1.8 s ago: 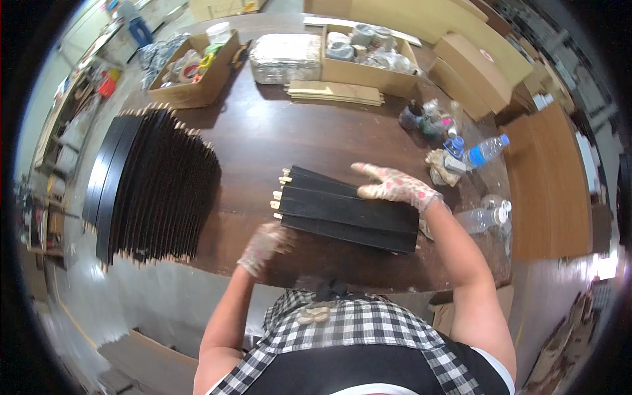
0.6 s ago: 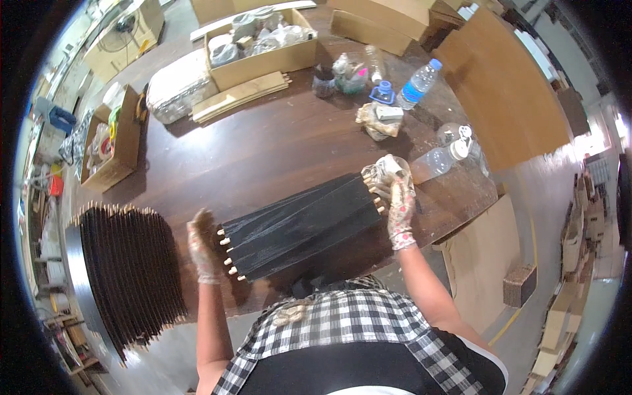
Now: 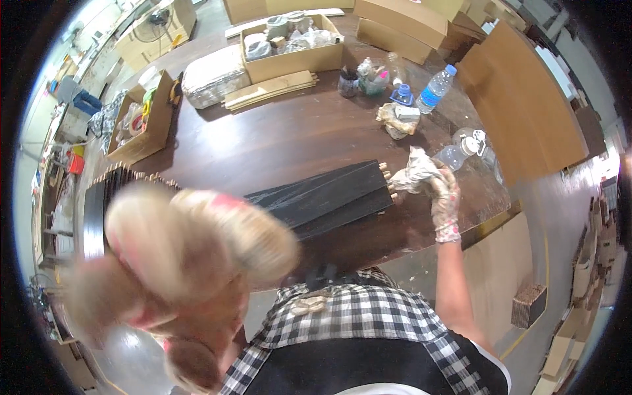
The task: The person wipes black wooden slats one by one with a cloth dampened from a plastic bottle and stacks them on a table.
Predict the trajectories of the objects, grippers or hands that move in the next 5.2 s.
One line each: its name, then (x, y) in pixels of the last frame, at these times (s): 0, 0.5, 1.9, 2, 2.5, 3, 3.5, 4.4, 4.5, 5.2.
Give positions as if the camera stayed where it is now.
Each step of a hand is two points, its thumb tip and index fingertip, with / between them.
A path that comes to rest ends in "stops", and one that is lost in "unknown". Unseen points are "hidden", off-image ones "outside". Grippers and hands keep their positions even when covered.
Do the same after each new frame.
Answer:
white stained cloth: (415, 172) (414, 181) (405, 207) (423, 216) (465, 186) (494, 182) (490, 148) (512, 160) (491, 164) (479, 164)
clear plastic bottle with white cap and amber liquid: (454, 155) (454, 155) (454, 155) (454, 155) (454, 155) (454, 155) (461, 168) (481, 169) (473, 172) (467, 173)
right hand: (440, 183)/(442, 171) (435, 191)/(433, 182) (437, 194)/(440, 162) (448, 195)/(446, 167) (460, 185)/(459, 179) (487, 183)/(490, 162) (475, 159)/(476, 145) (501, 165)/(508, 151) (483, 165)/(486, 146) (469, 157)/(472, 141)

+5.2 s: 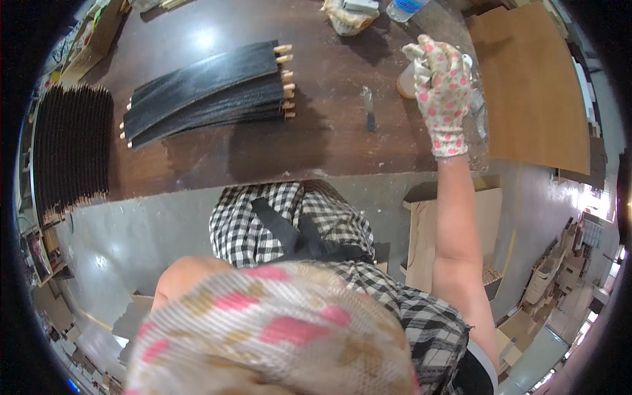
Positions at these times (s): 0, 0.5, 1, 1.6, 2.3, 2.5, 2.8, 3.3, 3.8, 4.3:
white stained cloth: (417, 59) (415, 61) (437, 65) (449, 48) (341, 68) (276, 76) (257, 75) (166, 85) (255, 39) (287, 57)
clear plastic bottle with white cap and amber liquid: (409, 81) (408, 81) (417, 87) (411, 73) (417, 66) stops
left hand: outside/(386, 387) outside outside (240, 254)/(259, 217) (246, 214)/(247, 208) (224, 197)/(226, 191) (180, 183)/(163, 136) (169, 137)/(172, 77) (175, 145)/(172, 79) (165, 147)/(152, 87)
right hand: (416, 62)/(421, 38) (412, 59)/(418, 38) (428, 62)/(433, 44) (439, 46)/(453, 31) (342, 62)/(343, 38) (279, 61)/(280, 40) (252, 68)/(258, 47) (170, 94)/(174, 70) (252, 50)/(252, 47) (296, 61)/(301, 44)

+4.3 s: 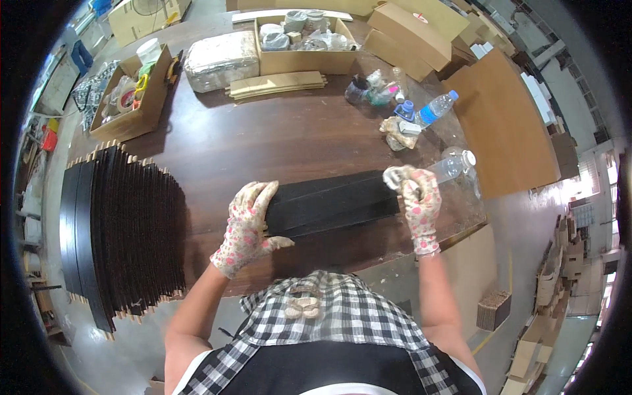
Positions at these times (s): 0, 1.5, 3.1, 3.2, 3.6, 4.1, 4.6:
white stained cloth: (397, 179) (418, 181) (467, 161) (472, 162) (359, 198) (394, 182) (318, 211)
clear plastic bottle with white cap and amber liquid: (449, 168) (449, 168) (449, 180) (454, 181) stops
left hand: (290, 246)/(279, 188) (278, 234)/(266, 203) (259, 227)/(248, 195) (258, 226)/(248, 195) (277, 233)/(263, 200) (287, 235)/(271, 202) (289, 235)/(274, 203)
right hand: (404, 182)/(406, 170) (418, 179)/(417, 177) (466, 169)/(467, 163) (469, 169)/(470, 163) (366, 198)/(367, 196) (394, 180)/(396, 182) (324, 216)/(321, 210)

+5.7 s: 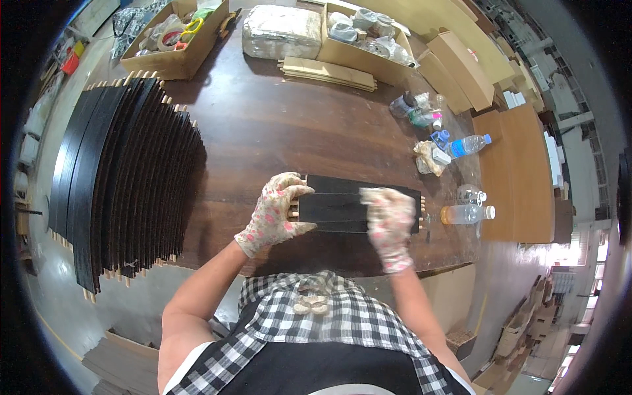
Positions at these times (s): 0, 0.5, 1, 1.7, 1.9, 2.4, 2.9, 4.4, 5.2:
white stained cloth: (369, 197) (391, 210) (346, 204) (498, 211) (485, 204) (497, 224) (455, 249) (391, 212) (429, 196)
left hand: (311, 225)/(310, 193) (312, 224)/(311, 190) (307, 223)/(304, 187) (297, 223)/(293, 186) (296, 222)/(293, 187) (305, 224)/(300, 187) (296, 222)/(295, 187) (315, 229)/(309, 191) (313, 226)/(310, 188)
right hand: (373, 205)/(370, 195) (392, 216)/(387, 208) (350, 213)/(349, 203) (496, 216)/(496, 211) (484, 213)/(487, 208) (497, 219)/(497, 224) (466, 246)/(460, 247) (394, 220)/(389, 208) (437, 196)/(432, 185)

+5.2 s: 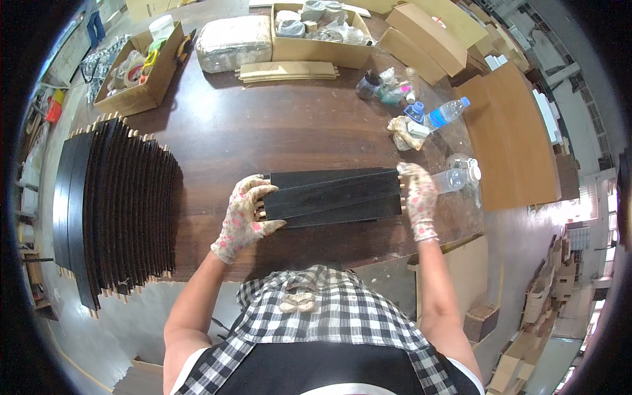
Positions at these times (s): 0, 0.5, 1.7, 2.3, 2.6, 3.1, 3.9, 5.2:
white stained cloth: (404, 172) (398, 168) (271, 212) (326, 177) (382, 176) (422, 170) (397, 169) (424, 170)
black wooden slat with dowel ends: (333, 194) (333, 194) (343, 187) (365, 180) (365, 180) (365, 180) (365, 180) (345, 197)
left hand: (284, 225)/(274, 189) (277, 225)/(265, 190) (280, 218)/(268, 185) (306, 225)/(291, 165) (308, 211)/(312, 173) (310, 210)/(313, 175) (341, 200)/(341, 170) (288, 214)/(280, 199)
right hand: (412, 170)/(405, 160) (402, 172)/(394, 167) (279, 222)/(268, 197) (338, 191)/(331, 172) (394, 187)/(388, 167) (428, 174)/(423, 168) (396, 171)/(400, 169) (431, 172)/(427, 160)

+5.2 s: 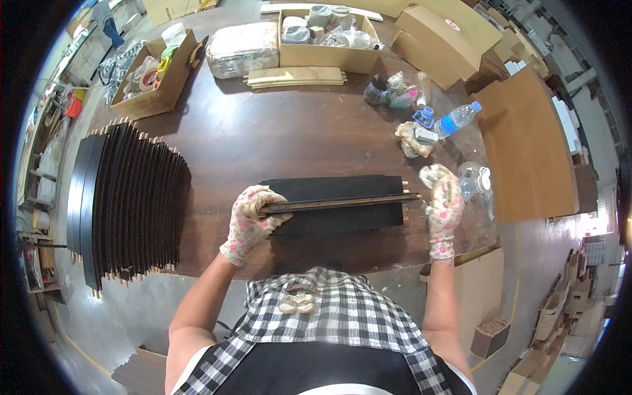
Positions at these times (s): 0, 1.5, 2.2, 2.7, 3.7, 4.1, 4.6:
white stained cloth: (431, 178) (323, 195) (410, 160) (399, 194) (462, 187) (474, 178) (463, 236)
clear plastic bottle with white cap and amber liquid: (468, 187) (468, 187) (468, 187) (468, 187) (468, 187) (463, 195) (481, 199)
black wooden slat with dowel ends: (338, 202) (362, 148) (204, 193) (199, 206) stops
left hand: (287, 217)/(280, 201) (281, 180)/(299, 172) (190, 237)/(185, 226) (254, 247)/(230, 215) (312, 234)/(299, 180) (304, 232)/(299, 181) (316, 235)/(306, 177)
right hand: (437, 181)/(434, 167) (319, 200)/(319, 179) (427, 158)/(420, 148) (401, 181)/(402, 166) (459, 183)/(461, 174) (471, 176)/(482, 168) (481, 221)/(475, 222)

